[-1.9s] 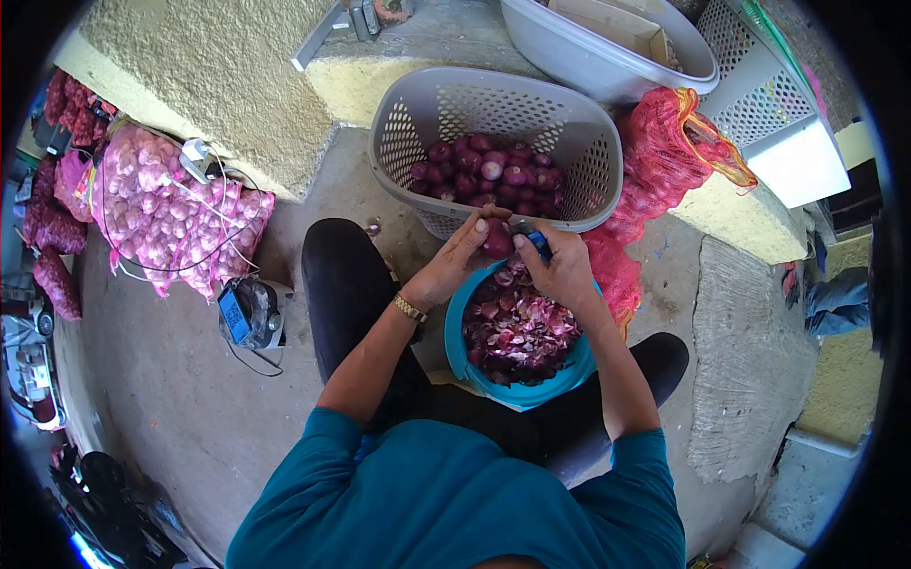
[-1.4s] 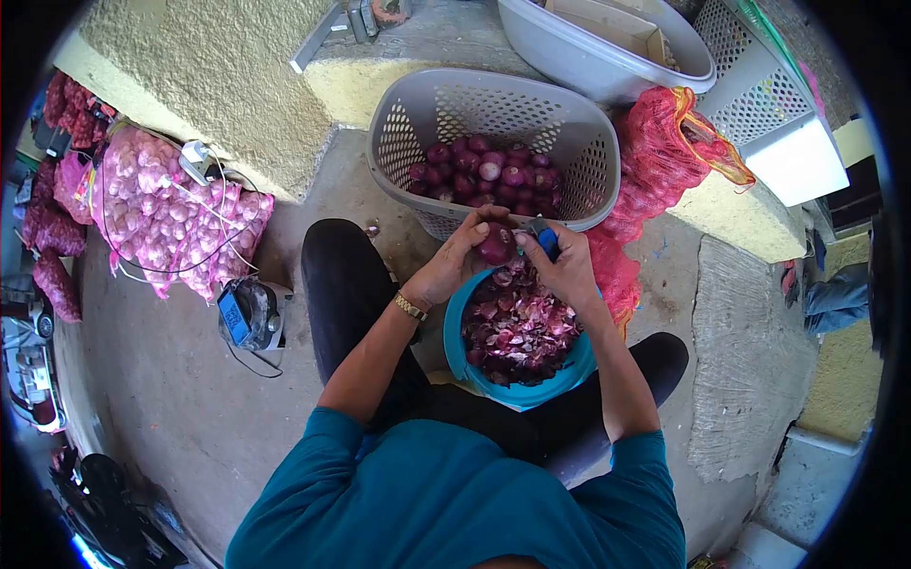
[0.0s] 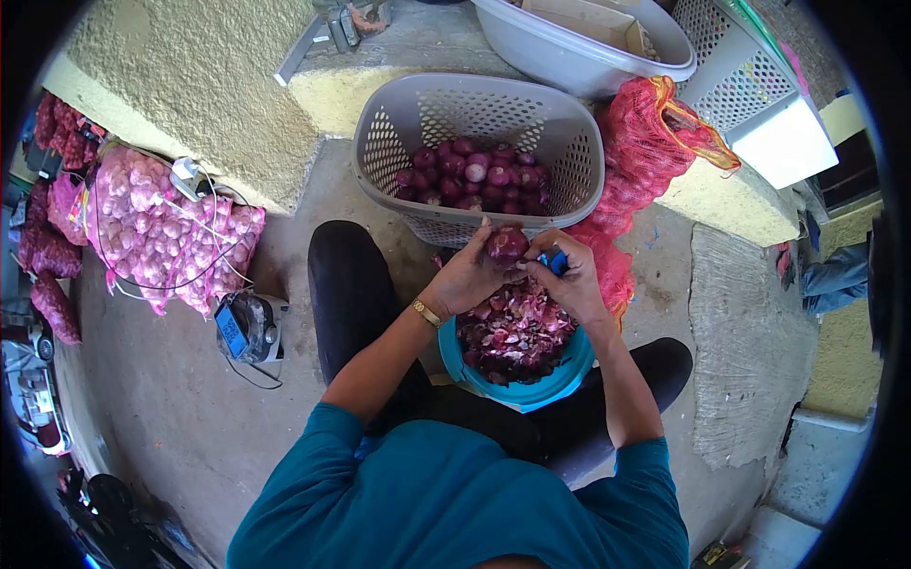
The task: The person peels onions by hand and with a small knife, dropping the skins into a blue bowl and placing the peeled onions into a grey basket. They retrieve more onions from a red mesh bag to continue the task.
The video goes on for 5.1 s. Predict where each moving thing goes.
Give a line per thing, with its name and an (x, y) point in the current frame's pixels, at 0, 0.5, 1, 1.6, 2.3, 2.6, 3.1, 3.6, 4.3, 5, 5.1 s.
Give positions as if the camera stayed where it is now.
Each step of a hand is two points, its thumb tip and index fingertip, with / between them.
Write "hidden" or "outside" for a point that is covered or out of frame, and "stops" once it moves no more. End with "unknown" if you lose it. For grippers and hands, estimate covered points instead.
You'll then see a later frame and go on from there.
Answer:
red onion: (505, 246) (498, 236) (501, 238) (505, 234) (515, 241) (519, 249) (513, 247) (504, 235) (491, 240) (517, 285) hidden
small blue-handled knife: (555, 259) (564, 280) (536, 246) (578, 235) (552, 252) (561, 244) (563, 244) (574, 248) (583, 237) (584, 248) (587, 252)
left hand: (480, 216)/(525, 229) (469, 210)/(507, 219) (483, 216)/(517, 218) (486, 219)/(515, 216) (498, 223)/(526, 223) (496, 221)/(526, 223) (492, 220)/(520, 226) (488, 212)/(515, 223) (473, 216)/(512, 221) (504, 261)/(519, 259) (499, 265)/(510, 261)
right hand: (524, 266)/(532, 254) (545, 308)/(546, 290) (507, 251)/(515, 223) (546, 239)/(551, 237) (517, 258)/(532, 226) (533, 241)/(537, 228) (536, 236)/(532, 226) (546, 244)/(543, 235) (561, 237)/(565, 228) (568, 252)/(581, 240) (571, 256)/(585, 243)

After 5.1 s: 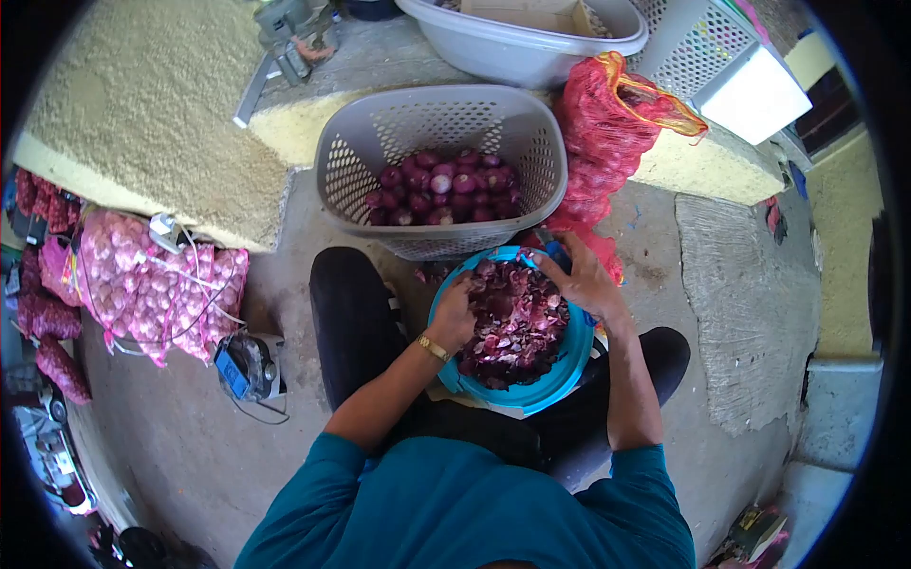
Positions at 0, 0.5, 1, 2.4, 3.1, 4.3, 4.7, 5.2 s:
red onion: hidden hidden hidden (526, 273) (519, 189) hidden hidden hidden
red onion: hidden hidden hidden hidden hidden hidden (586, 132) (526, 231)
small blue-handled knife: (554, 249) (590, 278) (563, 308) (568, 287) (575, 268) (581, 263) (598, 253) (585, 241)
left hand: (472, 274)/(484, 268) (488, 299)/(485, 287) (485, 313)/(482, 289) (524, 248)/(530, 253) (491, 209)/(504, 202) (597, 115)/(596, 102) (591, 146)/(587, 114) (509, 204)/(537, 219)
right hand: (537, 256)/(552, 240) (571, 285)/(591, 264) (554, 320)/(575, 298) (558, 290)/(569, 287) (560, 268)/(566, 275) (569, 265)/(574, 269) (590, 256)/(597, 264) (578, 248)/(574, 256)

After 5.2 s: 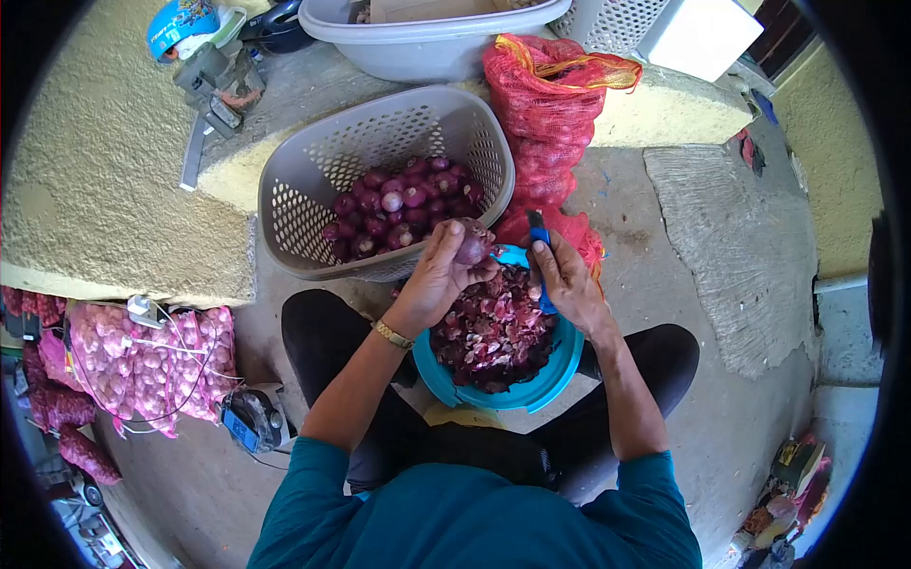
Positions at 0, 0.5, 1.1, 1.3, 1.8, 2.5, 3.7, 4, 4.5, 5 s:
red onion: (471, 243) (501, 246) (508, 260) (504, 264) (475, 288) (499, 295) (499, 249) (495, 247) (510, 260) (505, 270)
small blue-handled knife: (539, 238) (536, 257) (536, 265) (531, 268) (547, 281) (574, 256) (557, 249) (547, 261) (537, 258) (529, 261)
left hand: (445, 220)/(481, 226) (515, 252)/(508, 241) (523, 265)/(519, 267) (520, 269)/(519, 268) (490, 312)/(492, 282) (503, 323)/(514, 277) (491, 249)/(503, 232) (474, 224)/(508, 227) (482, 227)/(511, 233) (493, 231)/(521, 251)
right hand: (533, 247)/(531, 256) (542, 269)/(549, 263) (549, 283)/(551, 274) (545, 286)/(546, 279) (535, 294)/(542, 282) (552, 261)/(554, 269) (556, 256)/(548, 266) (536, 263)/(547, 265) (499, 293)/(543, 266) (498, 299)/(548, 271)

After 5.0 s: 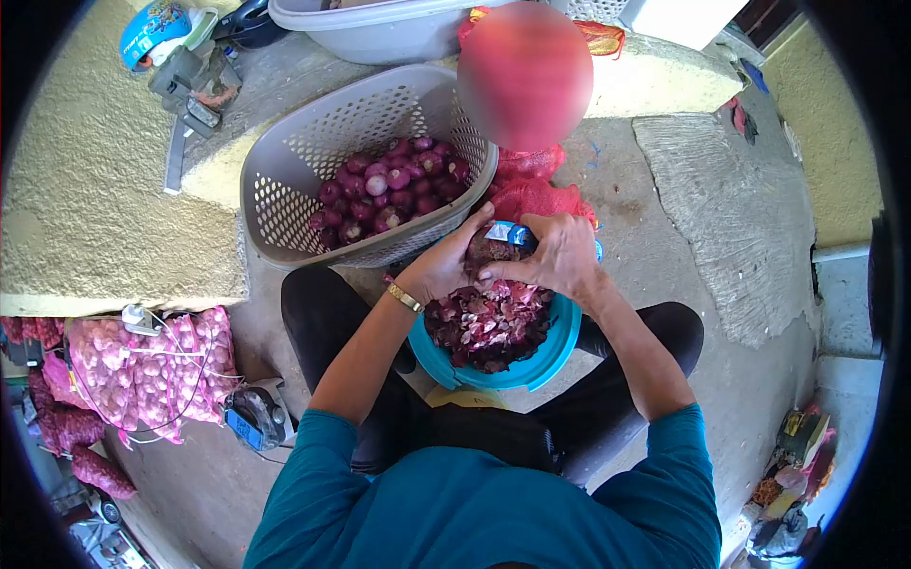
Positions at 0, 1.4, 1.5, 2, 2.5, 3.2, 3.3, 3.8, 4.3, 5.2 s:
red onion: (492, 246) (479, 247) (480, 246) (481, 236) (489, 226) (487, 224) (487, 224) (492, 230) (493, 232) (484, 266)
small blue-handled knife: (517, 235) (501, 248) (503, 246) (507, 234) (518, 231) (513, 221) (513, 220) (517, 216) (518, 217) (511, 253)
left hand: (477, 206)/(508, 226) (463, 219)/(481, 230) (465, 221)/(482, 232) (454, 205)/(482, 220) (460, 193)/(505, 215) (458, 197)/(488, 205) (460, 197)/(489, 204) (474, 193)/(498, 221) (485, 196)/(493, 239) (491, 229)/(505, 250)
right hand: (486, 277)/(537, 245) (478, 260)/(509, 254) (476, 264)/(510, 253) (482, 248)/(516, 248) (487, 254)/(522, 242) (477, 242)/(521, 235) (478, 240)/(521, 236) (484, 248)/(529, 223) (484, 249)/(528, 223) (489, 283)/(511, 246)

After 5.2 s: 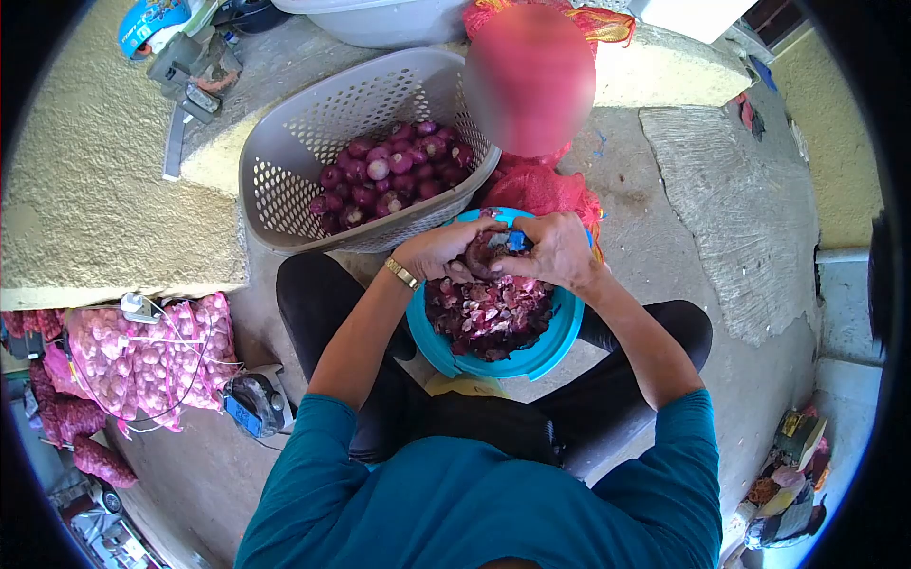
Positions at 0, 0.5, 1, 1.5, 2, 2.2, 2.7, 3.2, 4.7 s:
red onion: (487, 253) (492, 202) (494, 243) (490, 225) (486, 213) (486, 217) (483, 213) (475, 213) (471, 198)
small blue-handled knife: (515, 240) (521, 204) (518, 233) (515, 220) (516, 216) (511, 217) (510, 214) (503, 216) (503, 206)
left hand: (495, 215)/(509, 237) (460, 175)/(503, 197) (492, 201)/(502, 246) (478, 189)/(502, 224) (471, 178)/(494, 211) (468, 184)/(491, 215) (460, 186)/(492, 211) (441, 194)/(479, 201) (433, 179)/(474, 178)
right hand: (492, 271)/(515, 233) (488, 220)/(526, 216) (492, 257)/(528, 228) (487, 242)/(532, 224) (483, 238)/(532, 218) (480, 241)/(527, 224) (481, 231)/(528, 226) (477, 226)/(513, 226) (477, 204)/(493, 217)

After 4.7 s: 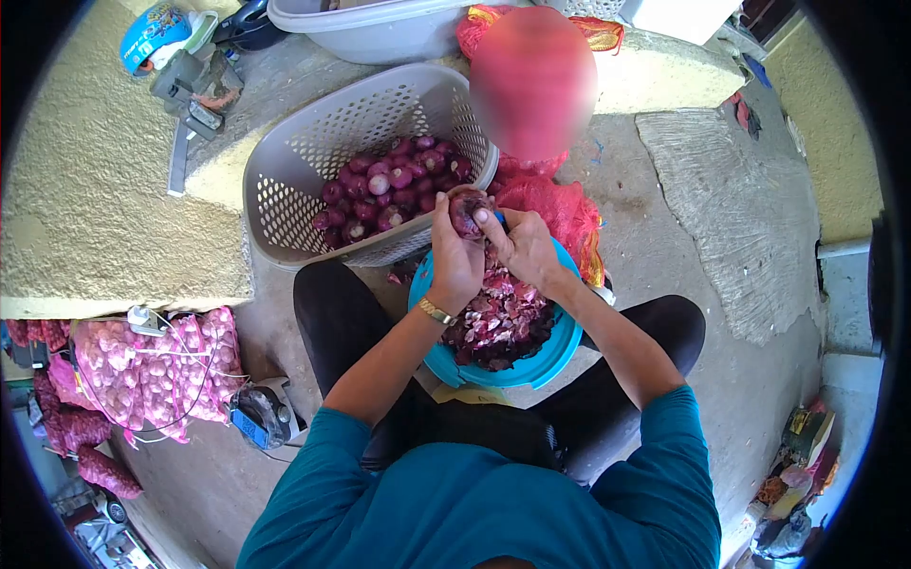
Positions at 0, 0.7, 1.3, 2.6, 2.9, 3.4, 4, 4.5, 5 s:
red onion: (468, 211) (460, 207) (460, 205) (483, 224) (481, 225) (459, 205) (465, 209) (452, 193) (488, 215)
small blue-handled knife: (500, 218) (525, 262) (525, 187) (538, 198) (563, 182) (550, 238) (542, 206) (547, 238) (549, 203)
left hand: (431, 194)/(471, 191) (446, 188)/(464, 181) (431, 184)/(468, 188) (459, 187)/(499, 208) (463, 189)/(497, 211) (431, 178)/(471, 188) (452, 187)/(472, 194) (424, 173)/(452, 177) (472, 196)/(493, 192)
right hand: (474, 217)/(490, 229) (505, 290)/(529, 260) (524, 193)/(533, 196) (496, 210)/(497, 201) (525, 190)/(532, 195) (530, 278)/(532, 256) (508, 232)/(512, 234) (514, 272)/(522, 258) (504, 219)/(515, 205)

